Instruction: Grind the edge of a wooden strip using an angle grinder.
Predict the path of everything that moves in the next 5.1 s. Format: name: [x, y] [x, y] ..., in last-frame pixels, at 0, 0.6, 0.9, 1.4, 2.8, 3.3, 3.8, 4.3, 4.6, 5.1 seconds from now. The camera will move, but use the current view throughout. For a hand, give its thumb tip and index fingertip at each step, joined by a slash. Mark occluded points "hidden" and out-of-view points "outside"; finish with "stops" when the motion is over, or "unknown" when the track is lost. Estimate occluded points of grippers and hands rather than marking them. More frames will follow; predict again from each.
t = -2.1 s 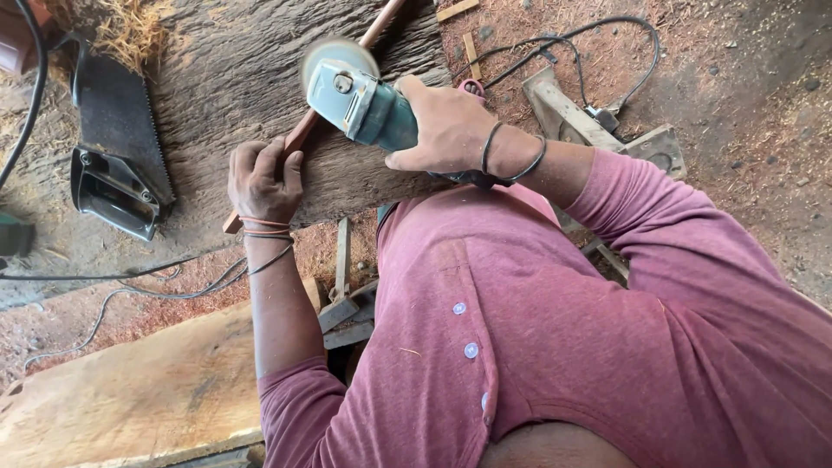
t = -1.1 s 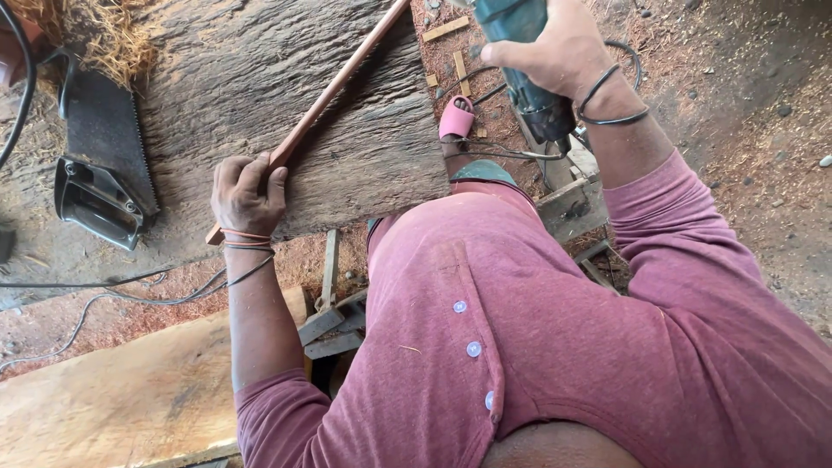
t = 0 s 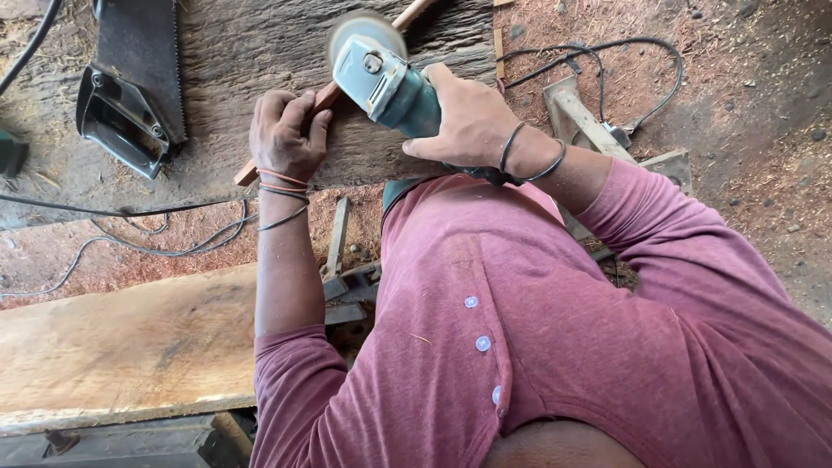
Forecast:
teal angle grinder: [404, 100] [488, 55] [419, 94] [448, 74] [465, 53] [412, 96] [489, 39] [397, 103] [453, 64] [412, 91]
left hand: [327, 115]/[312, 96] [324, 119]/[308, 102] [322, 117]/[305, 104] stops
right hand: [409, 146]/[428, 83] [467, 97]/[496, 42] [414, 141]/[438, 73] [437, 121]/[461, 57] [447, 99]/[472, 37] [407, 141]/[432, 80] [466, 82]/[495, 25] [397, 151]/[422, 89] [441, 112]/[468, 52] [405, 141]/[432, 77]

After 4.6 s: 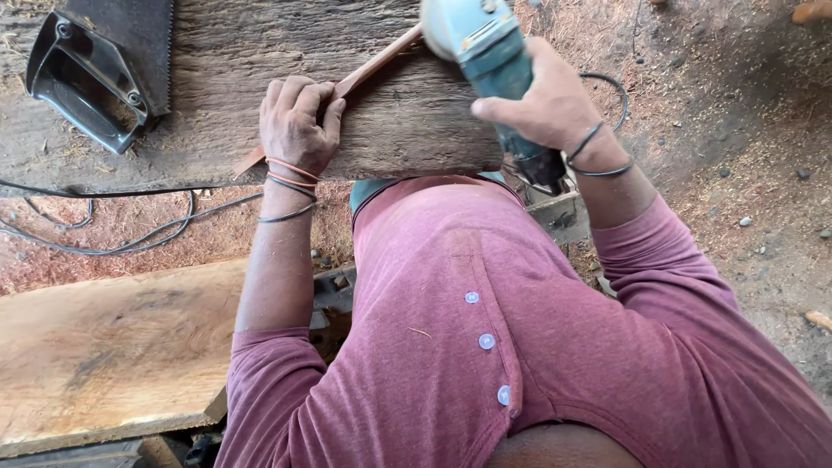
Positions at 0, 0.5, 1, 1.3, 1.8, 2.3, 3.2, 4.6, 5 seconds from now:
teal angle grinder: [498, 68] [456, 87] [508, 65] [548, 50] [444, 100] [521, 62] [458, 87] [670, 12] [584, 27]
long thin reddish wooden strip: [369, 68] [366, 68] [370, 66] [374, 64] [359, 75] [378, 61] [370, 65] [425, 45] [392, 56]
right hand: [481, 111]/[509, 59] [445, 134]/[473, 77] [491, 108]/[520, 50] [520, 86]/[552, 42] [437, 145]/[465, 92] [504, 100]/[533, 55] [449, 134]/[476, 74] [641, 25]/[661, 6] [559, 63]/[588, 11]

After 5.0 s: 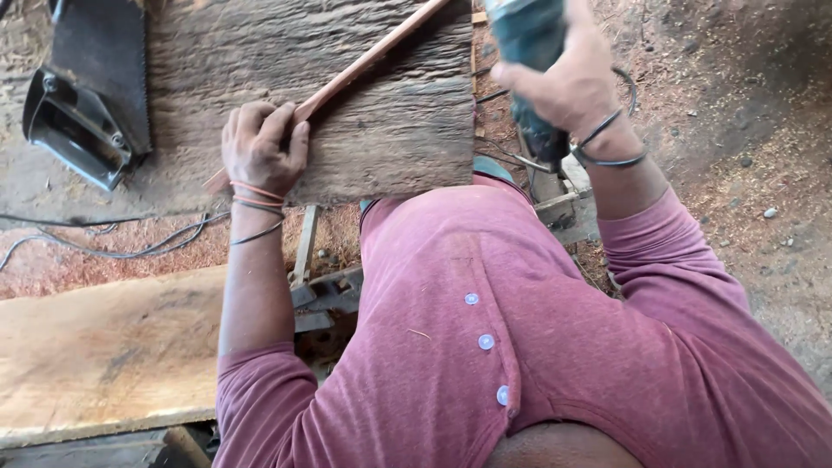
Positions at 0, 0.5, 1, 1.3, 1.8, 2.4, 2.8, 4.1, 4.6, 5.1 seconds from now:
teal angle grinder: [528, 32] [393, 112] [439, 80] [498, 56] [578, 31] [641, 14] [580, 26] [503, 55] [597, 24] [624, 25]
long thin reddish wooden strip: [346, 77] [316, 93] [340, 79] [351, 75] [368, 71] [371, 67] [360, 64] [363, 65] [374, 61] [372, 61]
right hand: [504, 73]/[533, 15] [389, 156]/[414, 93] [427, 124]/[459, 66] [477, 95]/[508, 32] [552, 64]/[578, 15] [613, 34]/[630, 10] [552, 59]/[575, 14] [487, 100]/[521, 50] [569, 55]/[589, 25] [596, 42]/[613, 14]

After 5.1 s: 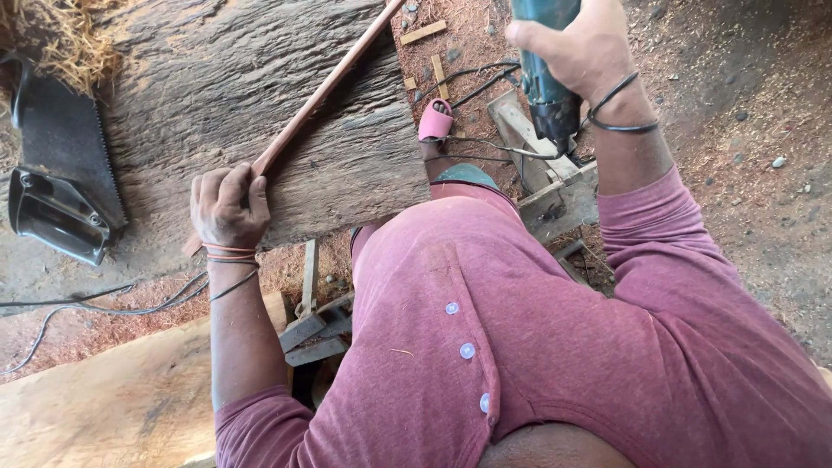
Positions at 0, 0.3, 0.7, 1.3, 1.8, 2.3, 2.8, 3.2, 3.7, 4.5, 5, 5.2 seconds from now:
teal angle grinder: [545, 13] [424, 84] [344, 150] [396, 109] [479, 51] [549, 17] [487, 44] [364, 138] [382, 122] [506, 40] [572, 21] [566, 29]
long thin reddish wooden strip: [312, 101] [298, 114] [282, 139] [301, 121] [312, 110] [317, 108] [306, 117] [292, 132] [299, 124] [319, 110] stops
right hand: [519, 37]/[532, 3] [416, 130]/[440, 70] [354, 194]/[370, 135] [394, 154]/[418, 98] [460, 94]/[477, 34] [524, 33]/[538, 21] [468, 83]/[487, 30] [370, 180]/[388, 120] [382, 168]/[402, 105] [485, 78]/[504, 27] [551, 26]/[561, 13] [548, 27]/[560, 9]

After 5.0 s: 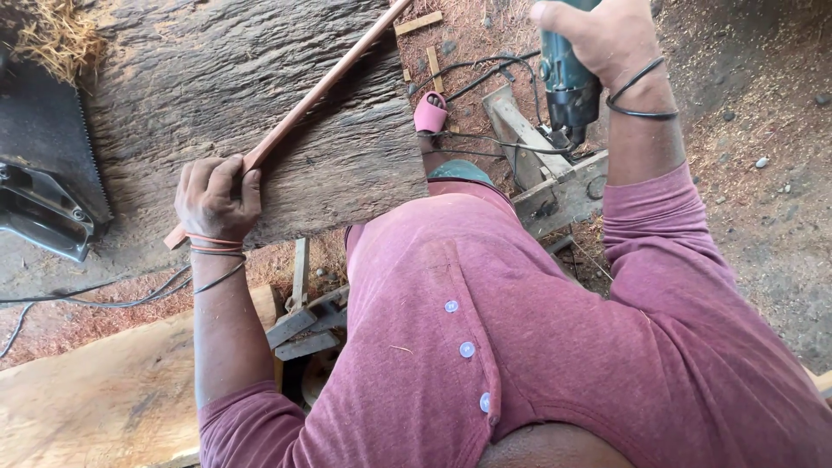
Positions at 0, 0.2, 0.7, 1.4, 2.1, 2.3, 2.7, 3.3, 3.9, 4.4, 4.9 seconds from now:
teal angle grinder: [567, 16] [561, 23] [362, 125] [401, 103] [521, 38] [538, 32] [553, 26] [358, 135] [405, 99] [507, 38] [571, 8]
long thin reddish wooden strip: [309, 99] [312, 102] [276, 121] [292, 111] [312, 103] [315, 100] [311, 98] [276, 124] [303, 104] [324, 93] [329, 91]
left hand: [255, 170]/[240, 160] [256, 169]/[239, 158] [251, 162]/[235, 146] [250, 165]/[235, 148] [254, 168]/[238, 156] [254, 167]/[238, 157] [254, 166]/[239, 155] [260, 154]/[246, 141] [269, 152]/[253, 140] [269, 159]/[256, 146] [275, 159]/[258, 147]
right hand: [546, 20]/[556, 8] [543, 20]/[555, 2] [363, 169]/[380, 106] [394, 148]/[418, 90] [500, 72]/[518, 23] [515, 60]/[531, 22] [529, 47]/[550, 16] [361, 178]/[377, 115] [401, 143]/[425, 83] [485, 75]/[507, 20] [547, 32]/[564, 1]

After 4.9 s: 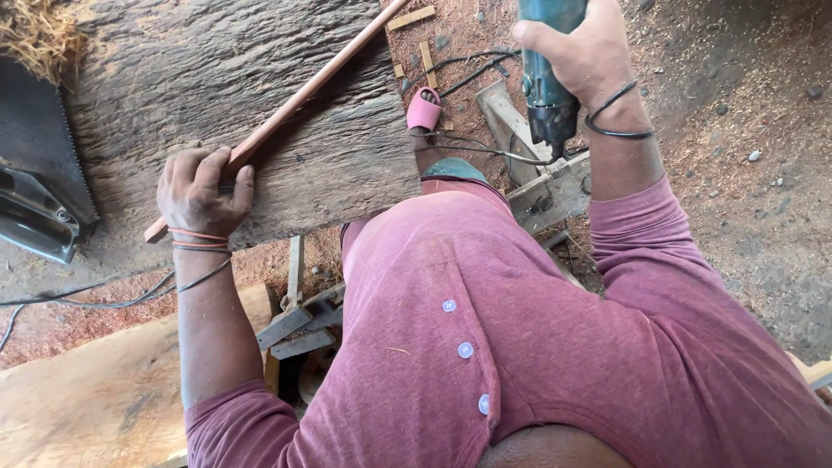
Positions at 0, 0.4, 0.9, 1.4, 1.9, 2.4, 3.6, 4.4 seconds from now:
teal angle grinder: [550, 13] [442, 68] [312, 148] [385, 97] [510, 28] [577, 7] [367, 110] [536, 13]
long thin reddish wooden strip: [302, 95] [278, 107] [245, 131] [277, 109] [301, 93] [301, 93] [269, 110] [298, 93]
left hand: [246, 166]/[227, 155] [240, 163]/[222, 148] [234, 158]/[216, 135] [239, 160]/[223, 144] [243, 161]/[229, 148] [242, 165]/[228, 149] [232, 163]/[216, 144] [242, 163]/[227, 150]
right hand: [525, 38]/[544, 5] [420, 107]/[444, 48] [321, 192]/[340, 126] [378, 145]/[405, 85] [484, 64]/[509, 11] [558, 12]/outside [362, 155]/[390, 97] [509, 34]/[526, 9]

